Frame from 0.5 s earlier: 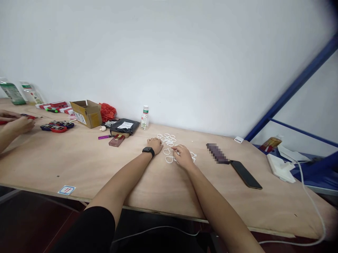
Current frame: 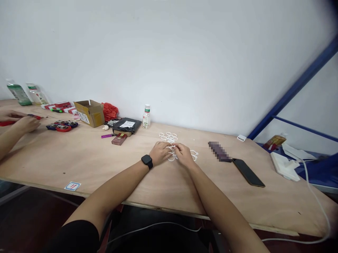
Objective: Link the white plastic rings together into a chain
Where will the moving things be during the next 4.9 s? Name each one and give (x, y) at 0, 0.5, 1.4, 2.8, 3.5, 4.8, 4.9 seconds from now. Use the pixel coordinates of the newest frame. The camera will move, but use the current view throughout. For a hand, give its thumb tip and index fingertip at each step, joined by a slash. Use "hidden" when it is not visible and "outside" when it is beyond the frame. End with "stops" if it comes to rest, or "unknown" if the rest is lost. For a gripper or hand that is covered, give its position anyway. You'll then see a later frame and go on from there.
white plastic ring: hidden hidden hidden (161, 134) (159, 135) (170, 152) (170, 151)
left hand: (172, 154)/(173, 152) (173, 155)/(175, 153) (163, 140)/(164, 139) (172, 152)/(171, 153) (161, 137)/(162, 136) (170, 153)/(174, 149) (170, 153)/(175, 150)
right hand: (175, 147)/(171, 145) (178, 149)/(173, 149) (169, 156)/(165, 149) (175, 150)/(171, 151) (176, 154)/(168, 151) (173, 152)/(167, 149) (174, 152)/(167, 149)

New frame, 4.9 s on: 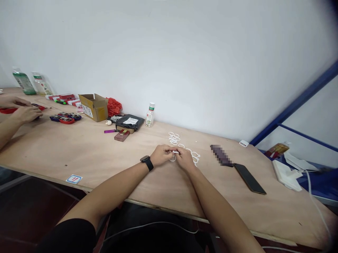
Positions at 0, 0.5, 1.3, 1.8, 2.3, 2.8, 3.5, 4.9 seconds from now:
left hand: (173, 153)/(178, 150) (171, 153)/(176, 151) (168, 154)/(170, 152) (166, 147)/(169, 142) (168, 149)/(172, 146) (163, 147)/(166, 146) (166, 147)/(168, 144) (163, 146)/(167, 146)
right hand: (176, 152)/(170, 148) (176, 153)/(169, 149) (178, 141)/(175, 139) (174, 145)/(172, 145) (173, 147)/(171, 148) (171, 147)/(169, 146) (173, 148)/(170, 147) (166, 151)/(164, 149)

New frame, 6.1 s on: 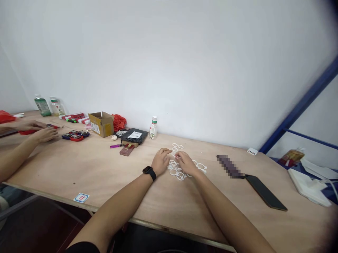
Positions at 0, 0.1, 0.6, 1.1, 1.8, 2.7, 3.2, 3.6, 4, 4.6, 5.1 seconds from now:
chain of white plastic rings: (184, 169) (184, 170) (187, 169) (188, 169) (188, 170) (181, 171) (183, 172) (188, 169) (191, 170) (184, 171) (184, 171)
white plastic ring: (181, 146) (181, 146) (181, 146) (181, 146) (181, 146) (181, 146) (181, 146) (181, 146) (181, 146) (180, 148) (176, 155)
left hand: (169, 158)/(173, 152) (171, 158)/(174, 154) (172, 160)/(174, 159) (167, 160)/(172, 158) (175, 161)/(175, 165) (176, 167)/(175, 163) (173, 160)/(174, 155) (176, 164)/(181, 161) (171, 162)/(175, 163) (175, 167)/(175, 166) (172, 160)/(175, 155)
right hand: (176, 157)/(175, 158) (177, 158)/(176, 159) (177, 159)/(175, 161) (175, 161)/(175, 158) (178, 162)/(174, 162) (173, 149)/(173, 145) (173, 156)/(171, 149) (177, 161)/(174, 165) (173, 163)/(170, 167) (180, 153)/(177, 148) (179, 158)/(177, 154)

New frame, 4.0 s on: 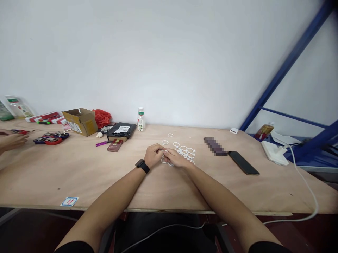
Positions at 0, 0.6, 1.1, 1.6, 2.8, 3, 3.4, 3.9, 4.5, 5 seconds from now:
chain of white plastic rings: (180, 155) (175, 156) (174, 156) (176, 156) (173, 156) (171, 156) (167, 147) (166, 142) stops
white plastic ring: (171, 135) (169, 135) (166, 143) (166, 150) hidden hidden hidden hidden hidden hidden
left hand: (161, 150)/(165, 150) (165, 154)/(166, 153) (162, 148)/(165, 143) (165, 151)/(167, 150) (168, 169)/(163, 145) (165, 171)/(161, 146) (169, 157)/(164, 140) (165, 153)/(160, 136) (172, 159)/(167, 151) (164, 144)/(166, 144)
right hand: (163, 151)/(161, 155) (170, 140)/(167, 136) (169, 145)/(167, 142) (166, 150)/(167, 148) (173, 149)/(172, 138) (178, 168)/(176, 146) (167, 152)/(167, 139) (173, 144)/(171, 139) (179, 150)/(178, 151) (170, 152)/(167, 153)

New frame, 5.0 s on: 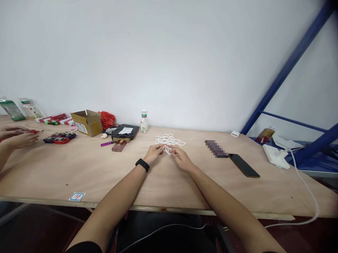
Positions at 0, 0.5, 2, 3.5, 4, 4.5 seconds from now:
white plastic ring: (168, 150) (169, 151) (171, 154) (146, 154) stops
left hand: (166, 145)/(168, 145) (164, 147)/(165, 148) (170, 152)/(170, 154) (172, 157)/(173, 154) (162, 161)/(163, 157) (164, 156)/(160, 156)
right hand: (172, 153)/(169, 153) (176, 150)/(174, 148) (170, 151)/(170, 152) (172, 153)/(171, 153) (175, 148)/(174, 143) (173, 149)/(172, 148)

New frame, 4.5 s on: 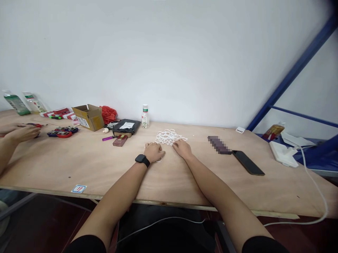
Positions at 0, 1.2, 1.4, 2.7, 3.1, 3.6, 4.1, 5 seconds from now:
white plastic ring: hidden hidden hidden (176, 145) (176, 146) (168, 152) (168, 150) hidden
left hand: (164, 151)/(161, 152) (167, 146)/(169, 147) (167, 146)/(169, 147) (168, 157)/(161, 149) (156, 150)/(155, 145) (164, 150)/(165, 150) (166, 148)/(167, 150) (164, 149)/(163, 151)
right hand: (174, 145)/(173, 144) (168, 146)/(168, 142) (168, 146)/(169, 145) (181, 144)/(178, 141) (175, 147)/(174, 145) (171, 156)/(167, 147) (168, 154)/(165, 149) (177, 148)/(177, 147)

